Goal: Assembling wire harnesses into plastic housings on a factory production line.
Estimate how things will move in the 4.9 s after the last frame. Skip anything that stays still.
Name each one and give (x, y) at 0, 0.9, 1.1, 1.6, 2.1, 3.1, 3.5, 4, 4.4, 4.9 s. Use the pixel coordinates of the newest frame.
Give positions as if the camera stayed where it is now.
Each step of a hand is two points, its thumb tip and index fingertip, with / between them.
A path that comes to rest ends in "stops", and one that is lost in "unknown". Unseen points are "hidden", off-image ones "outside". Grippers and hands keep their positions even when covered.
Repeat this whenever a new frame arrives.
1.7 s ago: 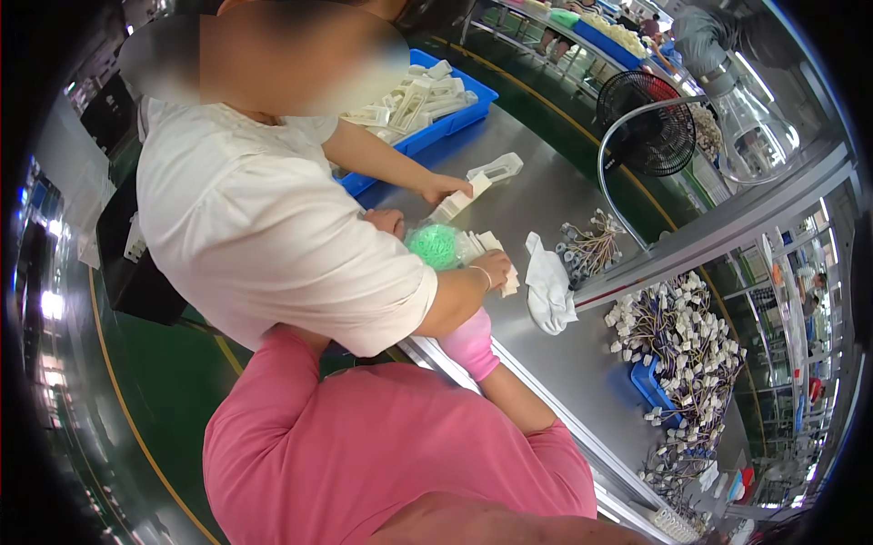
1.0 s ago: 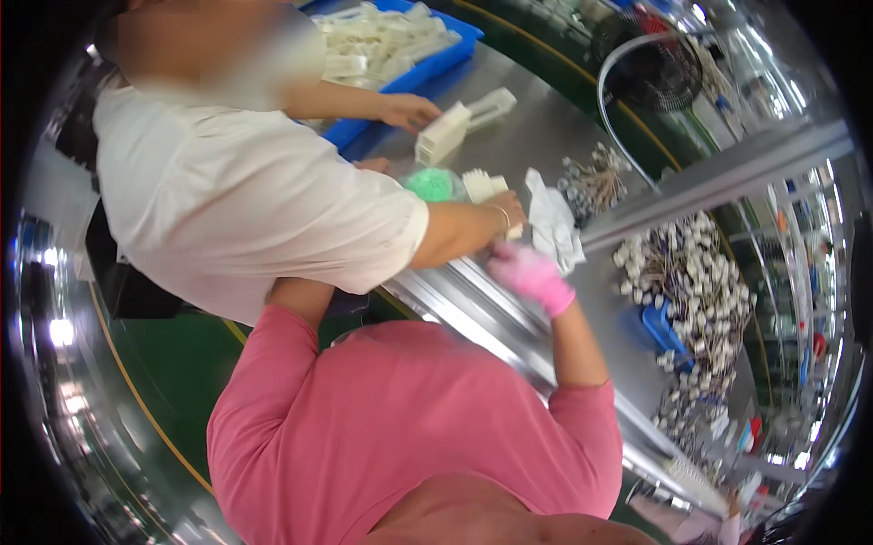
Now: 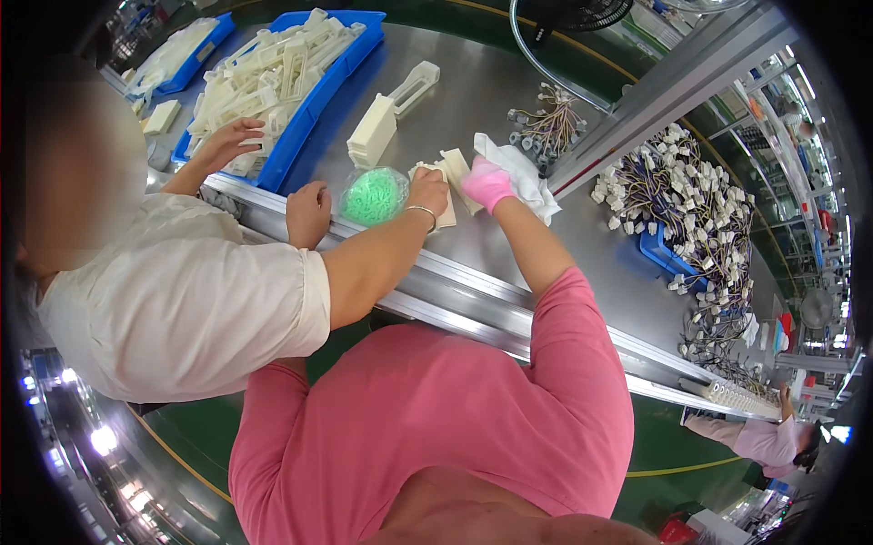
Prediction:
cream plastic cover panel: (460, 177) (459, 162) (461, 169) (471, 173) (488, 182) (494, 221) (485, 220) (522, 260) (550, 261) (531, 269)
white slotted plastic housing: hidden hidden hidden hidden hidden (259, 91) (452, 140) (497, 229) (525, 241) (503, 251)
left hand: (440, 199)/(441, 201) (400, 207)/(400, 204) (409, 162)/(411, 157) (347, 188)/(345, 189) (363, 179)/(356, 165) (285, 73)/(278, 83) (391, 116)/(421, 113) (455, 171)/(507, 189) (515, 240)/(494, 211) (497, 247)/(514, 238)
right hand: (470, 175)/(480, 169) (460, 179)/(475, 166) (463, 181)/(479, 170) (470, 183)/(485, 174) (484, 184)/(483, 184) (504, 215)/(495, 216) (486, 238)/(485, 194) (526, 274)/(509, 245) (566, 256)/(533, 241) (550, 270)/(514, 245)

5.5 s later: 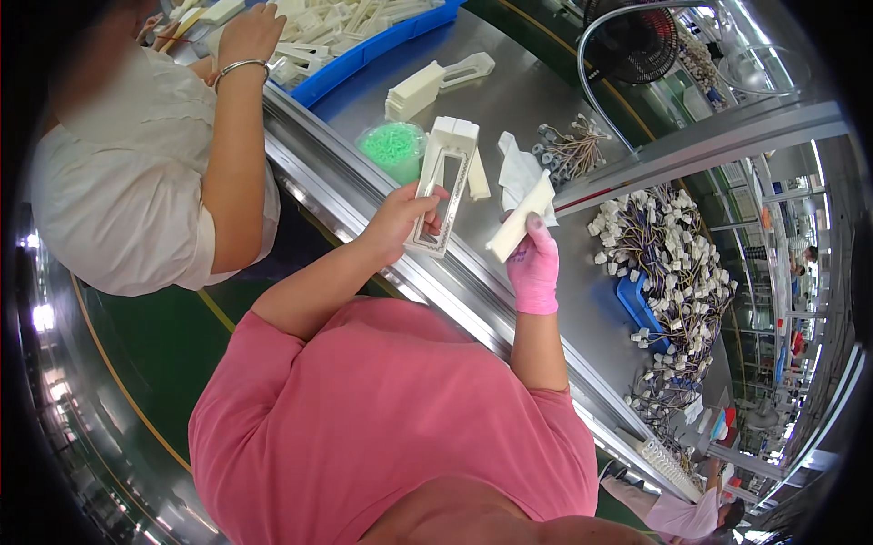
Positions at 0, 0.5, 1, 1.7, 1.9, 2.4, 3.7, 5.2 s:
cream plastic cover panel: (521, 217) (512, 215) (506, 210) (462, 203) (449, 201) (453, 203) (385, 205) (393, 259)
white slotted plastic housing: (443, 187) (444, 183) (446, 188) (447, 185) (448, 186) (446, 181) (386, 196) (397, 251)
left hand: (435, 200)/(445, 196) (437, 193)/(440, 193) (443, 193)/(448, 192) (427, 185)/(439, 173) (426, 185)/(437, 173) (429, 183)/(439, 172) (387, 179)/(416, 190) (424, 255)/(437, 260)
right hand: (538, 219)/(523, 206) (529, 216)/(510, 210) (520, 213)/(500, 213) unknown

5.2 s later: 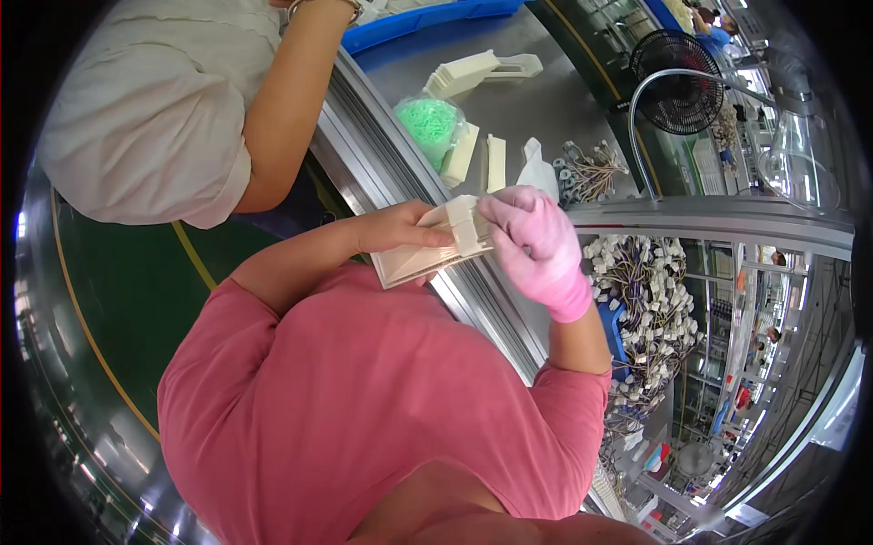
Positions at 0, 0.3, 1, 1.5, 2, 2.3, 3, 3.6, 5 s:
cream plastic cover panel: (426, 248) (432, 257) (493, 307) (512, 328) (504, 320) (500, 315) (483, 296) stops
white slotted plastic housing: (431, 241) (442, 246) (500, 307) (517, 329) (508, 319) (503, 312) (485, 294) stops
white plastic housing with cover: hidden hidden outside outside (415, 171) (419, 185) (454, 242) (466, 237) (464, 262)
left hand: (449, 248)/(456, 253) (474, 237)/(463, 241) (458, 204)/(462, 196) (478, 279)/(478, 276) (439, 223)/(448, 206) (417, 201)/(424, 156) (447, 265)/(459, 210) (455, 260)/(478, 207) (439, 200)/(449, 176)
right hand: (493, 232)/(489, 212) (469, 235)/(495, 202) (538, 287)/(524, 292) (556, 307)/(543, 316) (501, 277)/(508, 284) (519, 281)/(522, 278) (502, 266)/(503, 264) (505, 258)/(504, 251) (522, 136)/(524, 133)

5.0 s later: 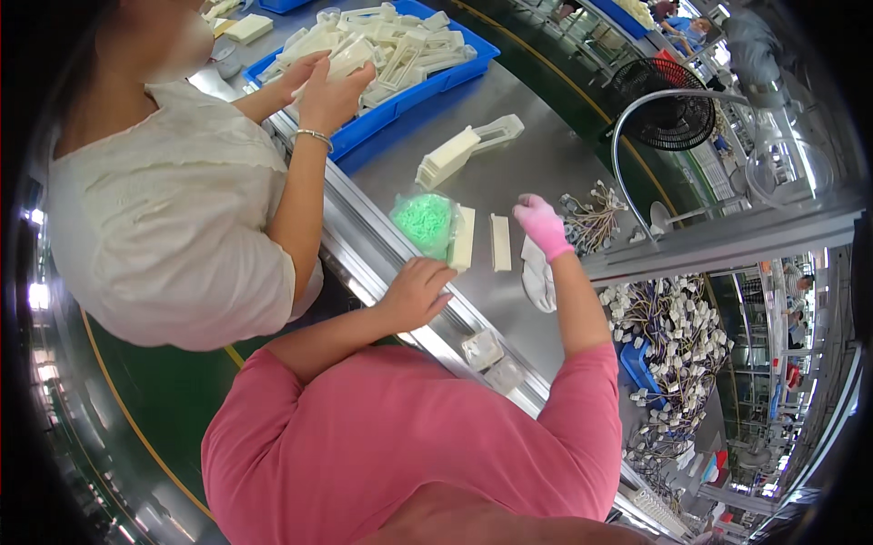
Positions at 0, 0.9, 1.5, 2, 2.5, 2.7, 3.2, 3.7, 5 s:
white slotted plastic housing: (495, 134) (510, 144) (493, 67) (486, 69) (486, 71) (494, 75) (524, 139) (514, 167) (504, 145)
left hand: (449, 296)/(455, 273) (431, 307)/(439, 293) (437, 300)/(439, 291) (438, 300)/(440, 292) (437, 303)/(441, 293) (438, 304)/(441, 294) (438, 307)/(438, 298) (444, 312)/(436, 308) (405, 269)/(408, 249)
right hand: (520, 208)/(522, 202) (514, 149)/(517, 155) (504, 80)/(518, 80) (499, 81)/(515, 80) (501, 83)/(517, 83) (506, 89)/(521, 87) (532, 150)/(558, 143) (526, 178)/(549, 171) (423, 92)/(425, 82)

